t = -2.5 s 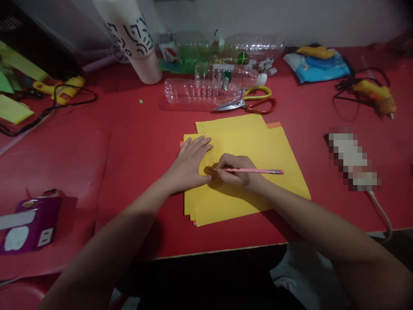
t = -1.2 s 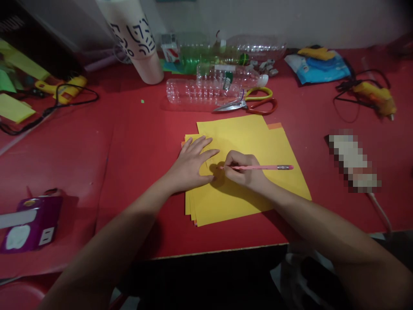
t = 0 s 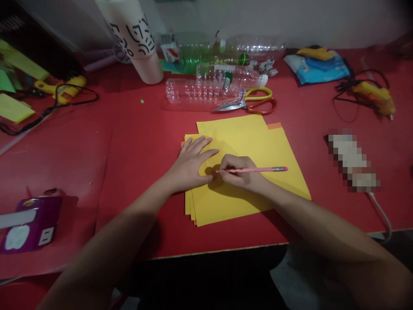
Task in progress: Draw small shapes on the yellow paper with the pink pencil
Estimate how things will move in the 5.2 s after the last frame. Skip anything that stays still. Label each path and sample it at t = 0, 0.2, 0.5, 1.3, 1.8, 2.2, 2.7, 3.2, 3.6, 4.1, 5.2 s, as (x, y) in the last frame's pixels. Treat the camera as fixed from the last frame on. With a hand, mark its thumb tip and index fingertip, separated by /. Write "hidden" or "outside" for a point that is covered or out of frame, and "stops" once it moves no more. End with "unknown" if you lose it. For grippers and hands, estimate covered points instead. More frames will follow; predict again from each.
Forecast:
left hand: (213, 176)/(218, 154) (213, 176)/(218, 153) (213, 176)/(218, 154) (208, 173)/(210, 149) stops

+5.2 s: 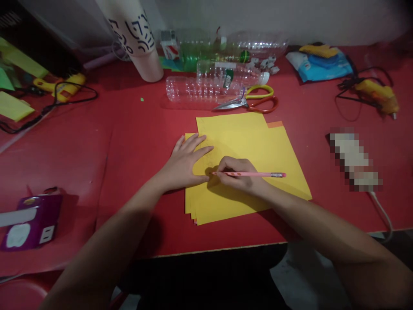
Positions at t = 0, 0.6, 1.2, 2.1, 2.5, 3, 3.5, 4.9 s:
pink pencil: (249, 174) (247, 177) (251, 175) (255, 172) (255, 173) (252, 176) (250, 180) (232, 187)
right hand: (217, 175)/(222, 176) (215, 174)/(219, 177) (219, 173)/(224, 175) (222, 172)/(228, 173) (222, 172)/(228, 174) (220, 175)/(225, 178) (218, 178)/(222, 181) (218, 173)/(215, 170)

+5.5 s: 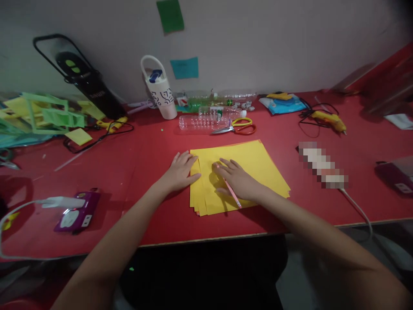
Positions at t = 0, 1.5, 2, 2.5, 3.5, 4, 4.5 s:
pink pencil: (230, 188) hidden hidden (266, 131) (235, 157) (237, 159) (235, 161)
left hand: (198, 173)/(198, 159) (206, 175)/(206, 162) (206, 175)/(206, 162) (205, 175)/(206, 161) (204, 174)/(207, 165) stops

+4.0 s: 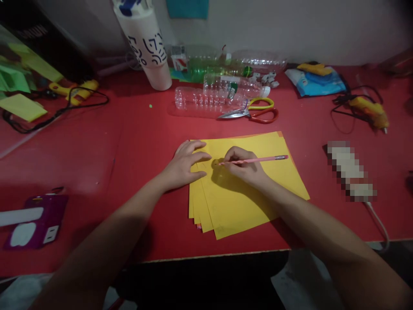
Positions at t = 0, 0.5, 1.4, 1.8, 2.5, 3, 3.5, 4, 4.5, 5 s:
left hand: (206, 172)/(210, 159) (199, 161)/(209, 164) (201, 168)/(208, 164) (201, 168)/(208, 164) (201, 168)/(208, 166) (201, 167)/(208, 166) (221, 188)/(210, 165) (220, 202)/(205, 163) (212, 187)/(204, 169) (214, 195)/(212, 172)

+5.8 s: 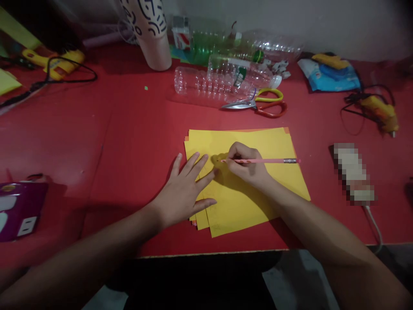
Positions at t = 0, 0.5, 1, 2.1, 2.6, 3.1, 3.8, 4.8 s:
pink pencil: (261, 161) (255, 164) (253, 166) (260, 163) (257, 166) (255, 168) (265, 157) (253, 157)
left hand: (217, 199)/(216, 171) (217, 199)/(216, 171) (217, 198)/(216, 171) (217, 196)/(215, 170) (214, 189)/(214, 172) (215, 191)/(214, 171) (209, 181)/(210, 161) (192, 159)/(202, 156)
right hand: (225, 160)/(233, 163) (221, 162)/(226, 164) (219, 162)/(223, 164) (227, 159)/(232, 161) (223, 164)/(229, 166) (221, 167)/(226, 169) (226, 155)/(226, 153) (218, 157)/(223, 157)

